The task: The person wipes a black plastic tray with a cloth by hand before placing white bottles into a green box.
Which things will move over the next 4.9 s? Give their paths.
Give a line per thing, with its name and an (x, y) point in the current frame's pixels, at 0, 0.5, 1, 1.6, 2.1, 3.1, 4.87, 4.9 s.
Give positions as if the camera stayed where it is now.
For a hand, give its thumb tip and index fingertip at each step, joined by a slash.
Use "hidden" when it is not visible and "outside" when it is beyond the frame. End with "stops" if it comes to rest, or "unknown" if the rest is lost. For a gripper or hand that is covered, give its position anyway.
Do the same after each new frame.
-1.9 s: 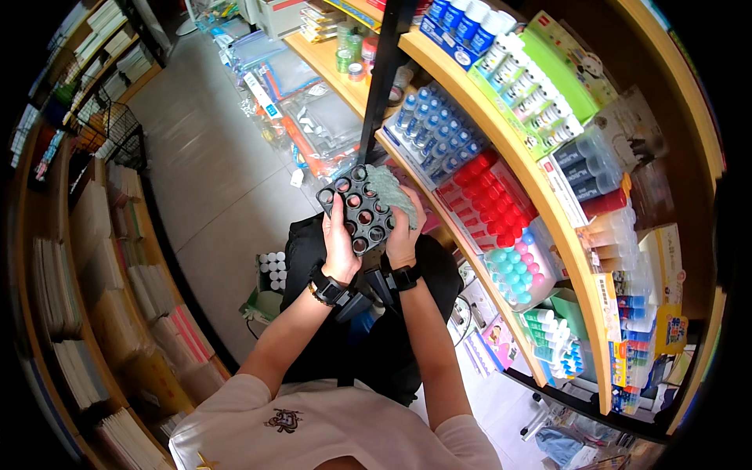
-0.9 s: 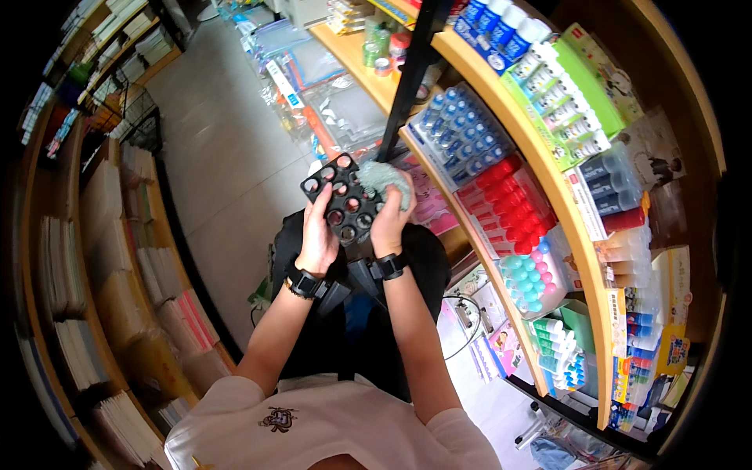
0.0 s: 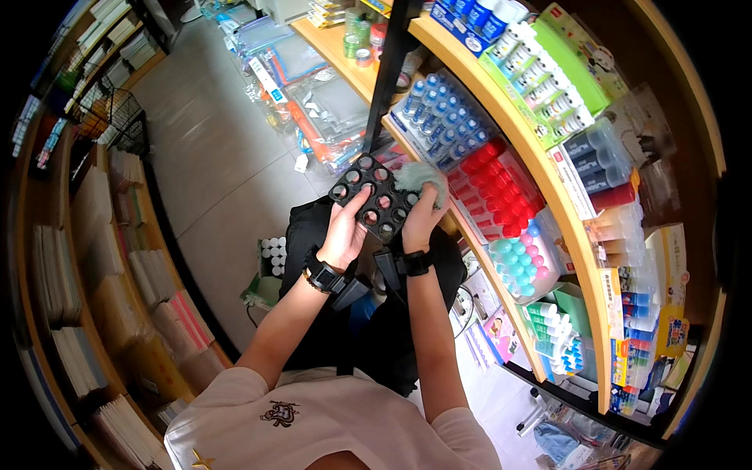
black plastic tray with holes: (374, 197) (361, 191) (306, 184) (318, 178) (342, 176) (275, 179) stops
grey-green cloth: (421, 180) (404, 183) (344, 176) (378, 176) (391, 181) (328, 180) (350, 199) (354, 198)
left hand: (363, 187)/(369, 179) (354, 183)/(360, 178) (292, 179)/(297, 172) (294, 173)/(304, 162) (328, 174)/(339, 167) (263, 182)/(278, 163) (255, 183)/(270, 167) (257, 182)/(273, 166)
right hand: (424, 181)/(423, 169) (399, 187)/(408, 169) (340, 181)/(349, 159) (387, 178)/(391, 161) (394, 186)/(396, 170) (336, 176)/(328, 168) (388, 169)/(369, 162) (395, 170)/(375, 162)

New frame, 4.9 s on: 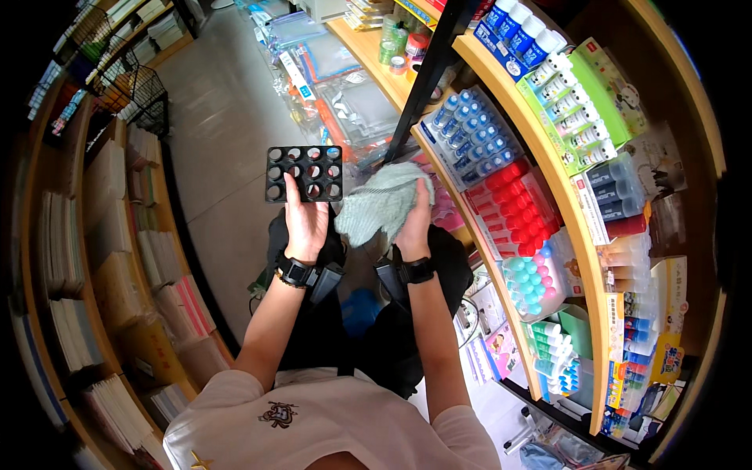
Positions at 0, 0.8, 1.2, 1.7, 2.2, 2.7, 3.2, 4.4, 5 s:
black plastic tray with holes: (304, 174) (351, 179) (321, 175) (307, 176) (326, 173) (350, 178) (369, 207) (370, 190) (359, 190)
grey-green cloth: (380, 202) (414, 213) (378, 214) (369, 196) (376, 225) (387, 240) (370, 245) (415, 224) (488, 301)
left hand: (286, 175)/(303, 161) (332, 175)/(349, 170) (302, 175)/(317, 165) (287, 177)/(300, 171) (311, 176)/(320, 165) (348, 184)/(350, 166) (369, 219)/(373, 185) (353, 188)/(363, 181) (342, 188)/(355, 178)
right hand: (423, 179)/(403, 169) (456, 193)/(442, 181) (398, 187)/(383, 184) (394, 175)/(385, 170) (389, 193)/(390, 184) (386, 199)/(380, 212) (365, 203)/(359, 201) (429, 193)/(424, 202) (545, 314)/(529, 315)

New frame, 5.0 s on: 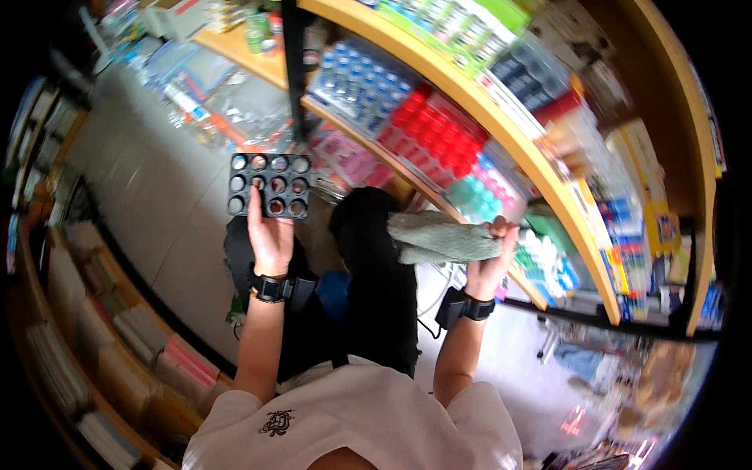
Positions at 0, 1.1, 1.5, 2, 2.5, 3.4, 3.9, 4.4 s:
black plastic tray with holes: (269, 186) (210, 322) (248, 315) (253, 306) (253, 300) (251, 300) (247, 305) (190, 257)
grey-green cloth: (444, 239) (409, 182) (297, 170) (311, 176) (307, 179) (303, 184) (480, 216) (501, 206)
green cardboard display box: (237, 311) (237, 311) (237, 311) (237, 311) (237, 311) (241, 311) (242, 317) (179, 290)
left hand: (252, 192)/(261, 176) (210, 315)/(210, 313) (243, 313)/(240, 316) (254, 304)/(236, 314) (261, 308)/(240, 302) (246, 316)/(228, 323) (242, 326)/(241, 322) (173, 325)/(170, 317)
right hand: (510, 230)/(494, 237) (434, 167)/(430, 153) (322, 136)/(319, 130) (324, 148)/(318, 144) (322, 152)/(315, 148) (313, 164)/(314, 151) (511, 236)/(533, 208) (457, 212)/(469, 185)

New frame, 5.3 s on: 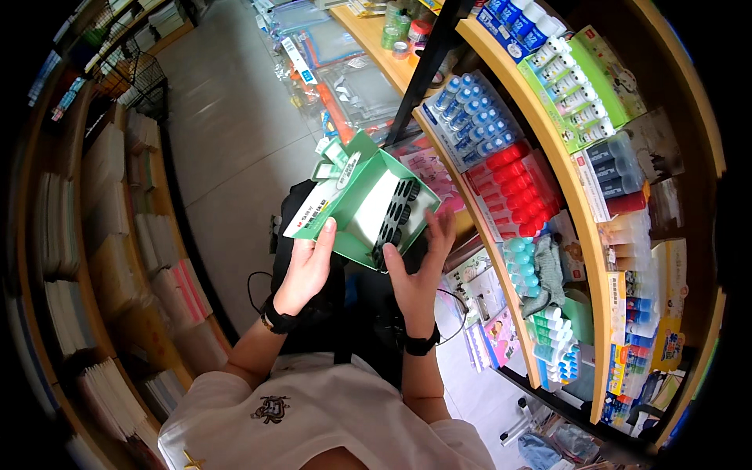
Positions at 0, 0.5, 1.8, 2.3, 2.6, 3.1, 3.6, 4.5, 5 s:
black plastic tray with holes: (396, 221) (415, 229) (352, 290) (339, 289) (344, 260) (407, 234) (415, 230) (411, 178) (431, 192)
green cardboard display box: (367, 206) (350, 221) (326, 252) (299, 247) (286, 235) (382, 237) (402, 209) (392, 146) (413, 162)
left hand: (333, 223)/(338, 202) (327, 225)/(330, 218) (311, 215)/(333, 225) (293, 227)/(311, 229) (273, 235)/(291, 225) (347, 277)/(352, 235) (361, 235)/(360, 208) (369, 167)/(390, 163) (389, 178)/(407, 170)
right hand: (388, 249)/(433, 212) (412, 268)/(428, 248) (374, 330)/(362, 309) (370, 324)/(356, 312) (411, 278)/(439, 226) (394, 260)/(449, 223) (400, 258)/(465, 227) (579, 215)/(633, 177) unknown

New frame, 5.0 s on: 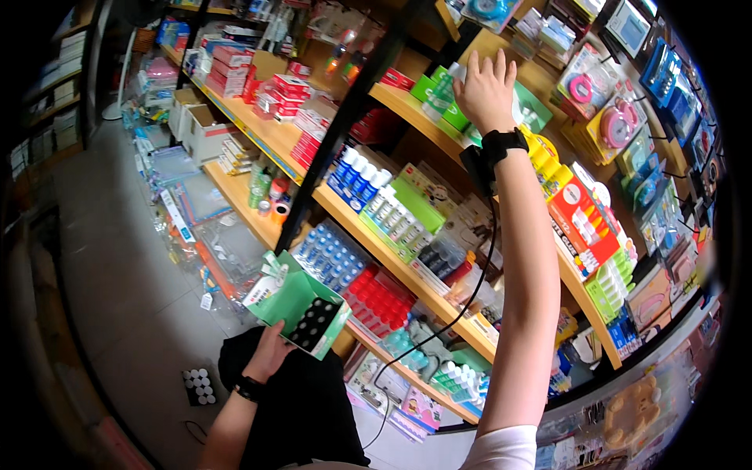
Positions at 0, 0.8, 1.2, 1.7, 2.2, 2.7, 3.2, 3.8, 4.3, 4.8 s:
black plastic tray with holes: (314, 323) (301, 322) (315, 331) (322, 331) (320, 333) (278, 321) (289, 311) (328, 319) (318, 332) (302, 338)
green cardboard display box: (300, 305) (286, 305) (311, 321) (323, 327) (315, 323) (266, 318) (273, 311) (306, 303) (297, 312) (280, 321)
green glue stick with white cap: (463, 128) (419, 127) (325, 339) (318, 350) (324, 352) (274, 359) (281, 353) (287, 333) (277, 342) (266, 354)
left hand: (280, 321)/(291, 312) (272, 321)/(279, 309) (291, 334)/(291, 316) (304, 336)/(303, 321) (297, 338)/(290, 317) (248, 345)/(235, 320) (258, 343)/(253, 327) (283, 322)/(298, 317) (300, 348)/(291, 322) (261, 338)/(269, 326)
right hand: (463, 75)/(479, 52) (437, 125)/(452, 96) (335, 347)/(336, 321) (326, 355)/(319, 339) (331, 353)/(353, 321) (279, 363)/(308, 320) (285, 356)/(319, 318) (364, 356)/(371, 335) (421, 228)/(434, 195) (422, 90)/(430, 80)

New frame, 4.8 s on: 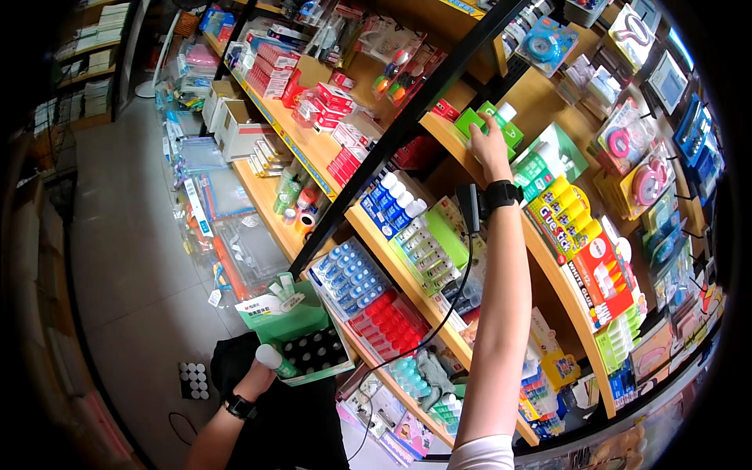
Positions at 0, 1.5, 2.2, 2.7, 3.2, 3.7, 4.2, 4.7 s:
black plastic tray with holes: (315, 351) (348, 363) (358, 366) (354, 367) (332, 354) (329, 349) (327, 353) (315, 345)
green cardboard display box: (296, 331) (343, 355) (345, 357) (338, 358) (316, 343) (310, 326) (312, 335) (295, 323)
green glue stick with white cap: (275, 361) (313, 387) (320, 387) (312, 389) (297, 373) (287, 357) (285, 358) (271, 354)
green glue stick with white cap: (496, 121) (326, 360) (320, 367) (309, 370) (297, 355) (295, 344) (292, 346) (279, 339)
green glue stick with white cap: (532, 164) (532, 164) (532, 164) (532, 164) (532, 164) (532, 164) (531, 168) (507, 188)
left hand: (274, 346)/(283, 334) (306, 370)/(307, 338) (310, 367)/(316, 338) (306, 373)/(308, 332) (279, 346)/(301, 340) (270, 329)/(302, 323) (267, 329)/(300, 323) (252, 329)/(283, 321)
right hand: (473, 124)/(481, 114) (325, 375)/(328, 353) (322, 376)/(323, 361) (309, 381)/(313, 362) (339, 371)/(334, 350) (424, 331)/(432, 308) (545, 156)/(567, 145) (513, 193)/(541, 174)

